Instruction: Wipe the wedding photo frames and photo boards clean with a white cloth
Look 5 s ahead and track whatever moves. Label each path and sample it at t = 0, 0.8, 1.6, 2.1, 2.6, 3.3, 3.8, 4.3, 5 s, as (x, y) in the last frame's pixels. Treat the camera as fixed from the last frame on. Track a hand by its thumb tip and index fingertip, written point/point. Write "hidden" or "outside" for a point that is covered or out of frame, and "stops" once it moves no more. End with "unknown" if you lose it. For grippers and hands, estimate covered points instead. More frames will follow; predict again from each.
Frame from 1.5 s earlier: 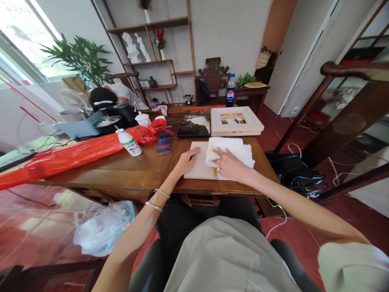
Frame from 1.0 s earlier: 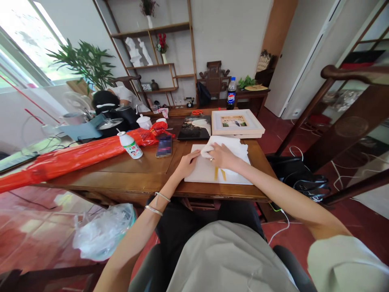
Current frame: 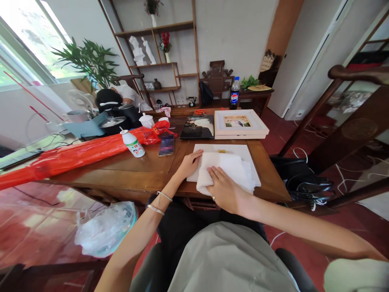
white cloth: (224, 172) (224, 148) (248, 152) (257, 175) (248, 160) (238, 169) (226, 152) (219, 162) (221, 145)
right hand: (211, 192)/(207, 183) (211, 144)/(212, 146) (241, 158)/(236, 157) (258, 185)/(243, 187) (236, 161)/(238, 164) (225, 183)/(218, 180) (210, 161)/(205, 156) (208, 170)/(204, 166) (211, 143)/(210, 142)

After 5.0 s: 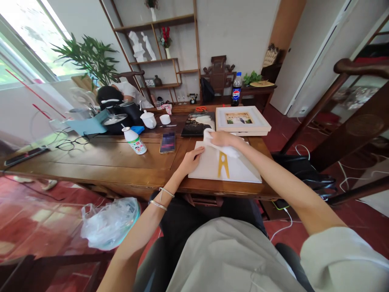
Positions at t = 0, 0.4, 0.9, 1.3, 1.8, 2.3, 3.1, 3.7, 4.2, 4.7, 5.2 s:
white cloth: (222, 142) (250, 166) (245, 147) (248, 165) (229, 160) (232, 145) (234, 148) (240, 157) (244, 172) (238, 148) (240, 163)
right hand: (212, 140)/(211, 139) (241, 173)/(231, 170) (238, 154)/(230, 150) (239, 167)/(235, 166) (230, 181)/(220, 181) (218, 148)/(214, 144) (224, 154)/(222, 148) (233, 164)/(227, 158) (240, 187)/(228, 181) (230, 150)/(226, 140) (230, 167)/(223, 159)

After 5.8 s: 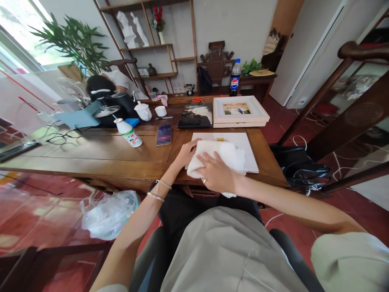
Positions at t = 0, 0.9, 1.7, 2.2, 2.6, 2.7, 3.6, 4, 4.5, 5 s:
white cloth: (218, 162) (222, 142) (245, 142) (251, 148) (253, 151) (259, 162) (232, 157) (230, 139) (230, 147) (213, 163)
left hand: (197, 147)/(205, 143) (197, 146)/(204, 142) (198, 146)/(204, 142) (198, 146)/(204, 142) (198, 146)/(204, 142) (198, 146)/(204, 142) (198, 146)/(203, 142) (198, 146)/(203, 142) (197, 146)/(203, 142) (189, 144)/(195, 138)
right hand: (203, 178)/(196, 171) (210, 139)/(205, 137) (236, 142)/(231, 134) (243, 153)/(235, 146) (250, 156)/(237, 152) (260, 172)/(240, 168) (227, 170)/(213, 168) (224, 149)/(212, 145) (220, 153)/(210, 149) (198, 180)/(191, 173)

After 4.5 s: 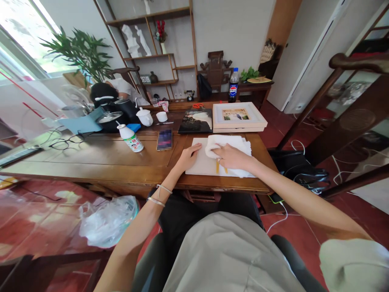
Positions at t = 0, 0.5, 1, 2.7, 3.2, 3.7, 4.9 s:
white cloth: (229, 152) (213, 167) (210, 144) (238, 160) stops
white wedding photo board with gold stand: (220, 157) (220, 157) (220, 157) (187, 150) (203, 106) (188, 111) (191, 113)
left hand: (198, 151)/(204, 147) (189, 149)/(195, 143) (190, 161)/(192, 154) unknown
right hand: (220, 158)/(210, 153) (199, 184)/(192, 178) (203, 152)/(194, 153) (202, 175)/(191, 152) (217, 101)/(218, 98) unknown

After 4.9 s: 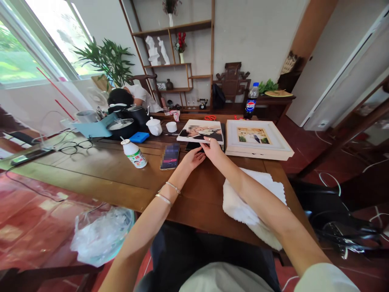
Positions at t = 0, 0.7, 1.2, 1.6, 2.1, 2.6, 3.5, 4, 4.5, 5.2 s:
white cloth: (254, 203) (254, 203) (254, 203) (254, 203) (254, 203) (254, 203) (272, 199) (263, 193) (271, 191) (271, 191)
white wedding photo board with gold stand: (201, 131) (202, 129) (200, 123) (202, 133) (205, 139) (207, 140) stops
black wedding photo board: (196, 146) (194, 145) (185, 161) (165, 207) (164, 221) (165, 218) (192, 208) (217, 194) (222, 192) (228, 191)
left hand: (203, 149)/(201, 148) (202, 143)/(196, 142) (176, 168)/(172, 164) (127, 210)/(126, 200) (129, 221)/(132, 209) (132, 210)/(138, 203) (158, 195)/(161, 191) (195, 185)/(192, 175) unknown
right hand: (203, 138)/(208, 136) (205, 135)/(209, 131) (206, 129)/(210, 124) (207, 138)/(209, 133) (212, 140)/(209, 140) (211, 143)/(209, 145) (282, 223)/(258, 198) (270, 214)/(257, 210) (265, 210)/(256, 205) (274, 212)/(259, 203)

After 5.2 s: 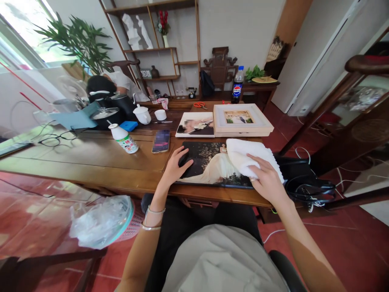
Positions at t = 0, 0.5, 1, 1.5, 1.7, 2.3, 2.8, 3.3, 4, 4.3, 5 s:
white cloth: (253, 160) (253, 160) (250, 152) (247, 147) (247, 145) (241, 160) (235, 169) (241, 156) (239, 154) (229, 177) (228, 175)
right hand: (255, 176)/(242, 170) (253, 176)/(242, 170) (252, 165)/(242, 159) (253, 161)/(245, 153) (251, 158)/(243, 150) (242, 177)/(230, 173) (233, 188)/(225, 185) (239, 163)/(232, 161) (234, 159)/(229, 159) (234, 198)/(218, 193) (232, 193)/(216, 188)

